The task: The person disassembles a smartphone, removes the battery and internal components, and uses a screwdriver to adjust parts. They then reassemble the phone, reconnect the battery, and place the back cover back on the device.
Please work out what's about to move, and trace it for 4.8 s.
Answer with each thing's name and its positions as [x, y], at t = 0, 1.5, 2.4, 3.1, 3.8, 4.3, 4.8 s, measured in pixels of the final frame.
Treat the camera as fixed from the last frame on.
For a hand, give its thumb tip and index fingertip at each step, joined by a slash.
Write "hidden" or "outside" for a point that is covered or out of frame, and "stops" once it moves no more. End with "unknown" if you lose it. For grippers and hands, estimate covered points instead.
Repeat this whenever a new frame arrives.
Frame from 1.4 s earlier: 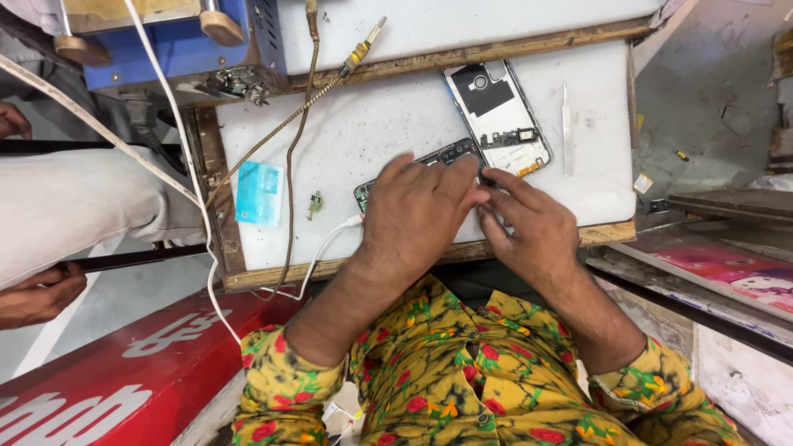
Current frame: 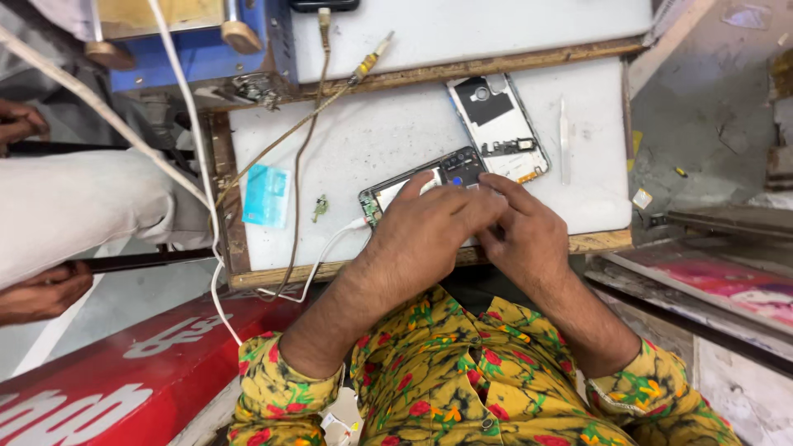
red precision screwdriver with orange tip: hidden [419, 195] [414, 189] [416, 202] [381, 178] [414, 170] [454, 147]
left hand: [466, 215]/[490, 188] [426, 191]/[402, 169] [423, 192]/[397, 168] [428, 202]/[401, 180] [392, 180]/[366, 158] [420, 173]/[394, 145] [467, 153]/[447, 113]
right hand: [480, 222]/[484, 204] [471, 223]/[474, 193] [532, 163]/[533, 151] [474, 208]/[477, 197] [485, 186]/[480, 170] [494, 158]/[476, 140] [520, 172]/[516, 160]

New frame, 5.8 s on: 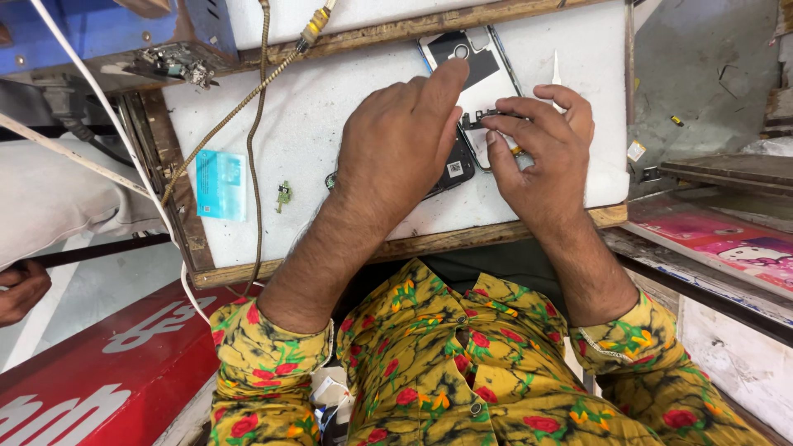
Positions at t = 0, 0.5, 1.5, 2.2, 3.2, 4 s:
left hand: [458, 114]/[462, 63] [465, 109]/[457, 55] [473, 113]/[480, 68] [463, 105]/[460, 62] [464, 111]/[476, 63] [460, 115]/[468, 74]
right hand: [496, 136]/[489, 122] [496, 135]/[491, 121] [459, 168]/[463, 142] [465, 162]/[463, 144] [489, 138]/[484, 127] [488, 141]/[482, 127]

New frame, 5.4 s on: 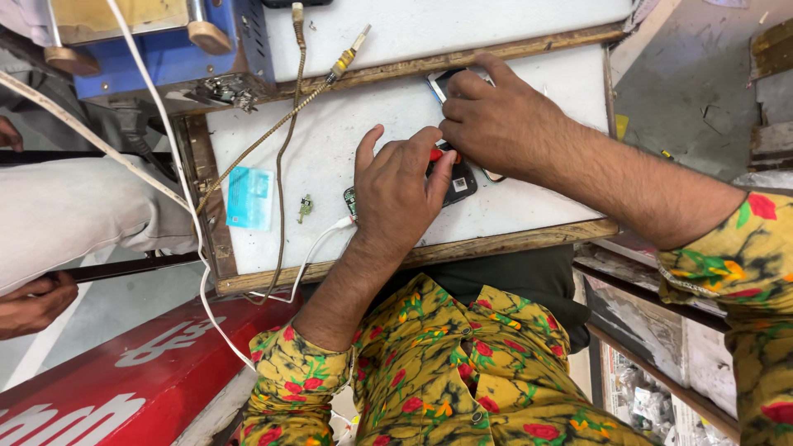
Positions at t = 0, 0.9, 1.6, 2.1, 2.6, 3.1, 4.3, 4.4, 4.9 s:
left hand: [455, 154]/[441, 126] [443, 167]/[439, 150] [443, 167]/[438, 142] [442, 166]/[437, 142] [464, 163]/[460, 132] [474, 161]/[497, 136] [483, 154]/[491, 126] stops
right hand: [464, 137]/[460, 126] [464, 145]/[459, 134] [464, 141]/[453, 132] [464, 141]/[453, 132] [503, 143]/[505, 124] [527, 154]/[517, 143] [502, 171]/[497, 159] [499, 176]/[495, 162] [488, 184]/[483, 168]

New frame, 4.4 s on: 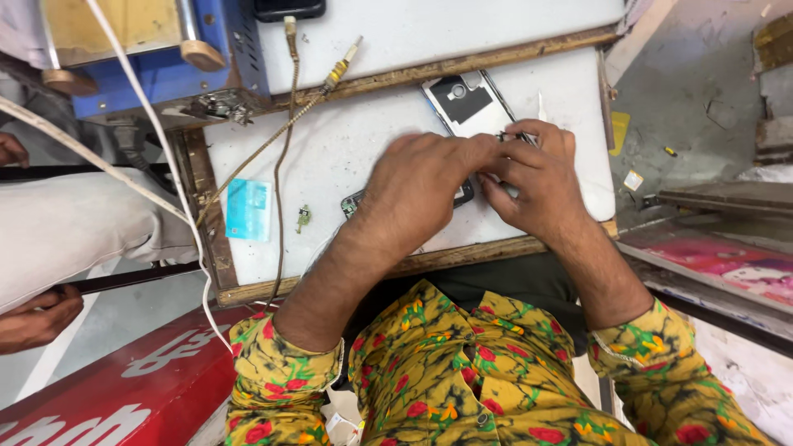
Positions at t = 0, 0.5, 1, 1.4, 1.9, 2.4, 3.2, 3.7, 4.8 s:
red precision screwdriver with orange tip: hidden hidden hidden [438, 151] [417, 181] [437, 191] [428, 193] [438, 187] hidden
left hand: [471, 161]/[476, 133] [471, 158]/[474, 135] [465, 158]/[463, 124] [450, 155]/[438, 124] [436, 186]/[416, 156] [455, 196]/[442, 168] [447, 198]/[429, 169] [458, 193]/[442, 163] [462, 202]/[483, 179]
right hand: [489, 179]/[484, 166] [479, 188]/[473, 172] [478, 185]/[474, 167] [473, 180]/[471, 162] [460, 165]/[468, 156] [461, 170]/[466, 159] [463, 167]/[475, 151] [519, 156]/[514, 146] [496, 166]/[494, 156]

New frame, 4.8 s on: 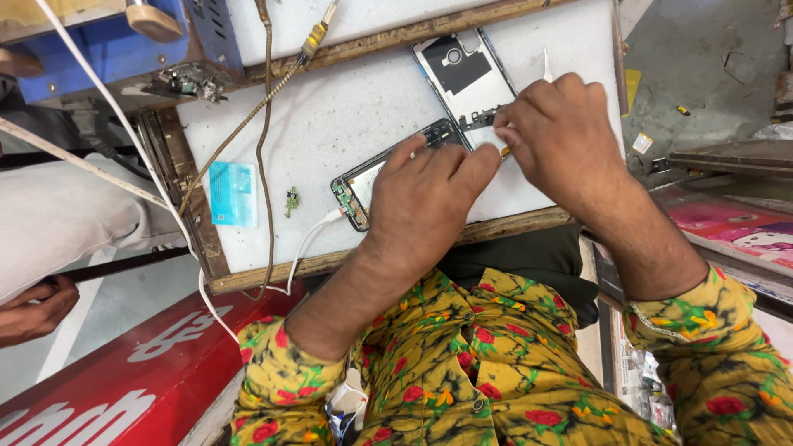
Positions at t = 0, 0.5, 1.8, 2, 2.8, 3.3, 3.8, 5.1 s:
red precision screwdriver with orange tip: hidden hidden [464, 147] [458, 149] [367, 159] [360, 163] [360, 161] [402, 180]
left hand: [468, 176]/[490, 151] [477, 163]/[489, 131] [481, 155]/[472, 115] [476, 157]/[462, 116] [381, 150]/[338, 118] [374, 155]/[325, 115] [375, 153]/[326, 112] [432, 170]/[393, 153]
right hand: [504, 137]/[502, 126] [511, 166]/[505, 152] [492, 182]/[493, 163] [494, 175]/[495, 154] [439, 171]/[432, 120] [449, 158]/[443, 138] [462, 174]/[447, 161] [481, 164]/[449, 152]

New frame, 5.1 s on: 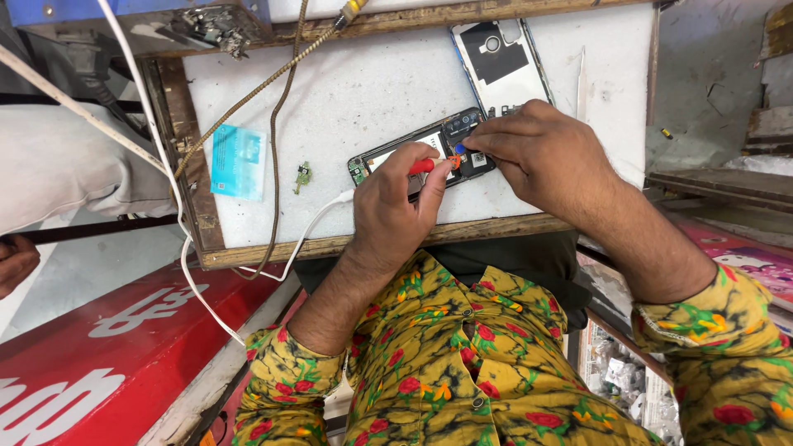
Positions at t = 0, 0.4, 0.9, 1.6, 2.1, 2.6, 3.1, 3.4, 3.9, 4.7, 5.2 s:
red precision screwdriver with orange tip: [428, 165] [464, 169] [465, 158] [428, 200] [402, 187] [392, 193] [382, 184] [380, 185] [384, 183] [375, 179] [334, 94]
small round blue fingerprint sensor: [460, 149] [460, 149] [460, 149] [458, 148] [478, 138] [500, 126] [525, 113] [525, 113] hidden hidden hidden
black plastic motherboard cover: [467, 136] [467, 136] [467, 136] [467, 136] [467, 136] [467, 136] [463, 139] [461, 140] [457, 142] [520, 100] [530, 89]
left hand: [456, 158]/[425, 134] [462, 190]/[464, 181] [461, 174]/[459, 161] [434, 230]/[437, 234] [398, 207]/[394, 211] [392, 199]/[373, 184] [383, 182]/[355, 151] [383, 184]/[355, 154] [386, 172]/[356, 139] [373, 171]/[341, 143] [330, 96]/[310, 74]
right hand: [498, 157]/[468, 141] [501, 155]/[473, 140] [501, 157]/[477, 140] [470, 163]/[468, 139] [474, 154]/[477, 144] [494, 131]/[505, 106] [451, 154]/[454, 114] [455, 154]/[454, 113] [460, 138]/[457, 120] [520, 71]/[502, 66] [485, 183]/[474, 162]

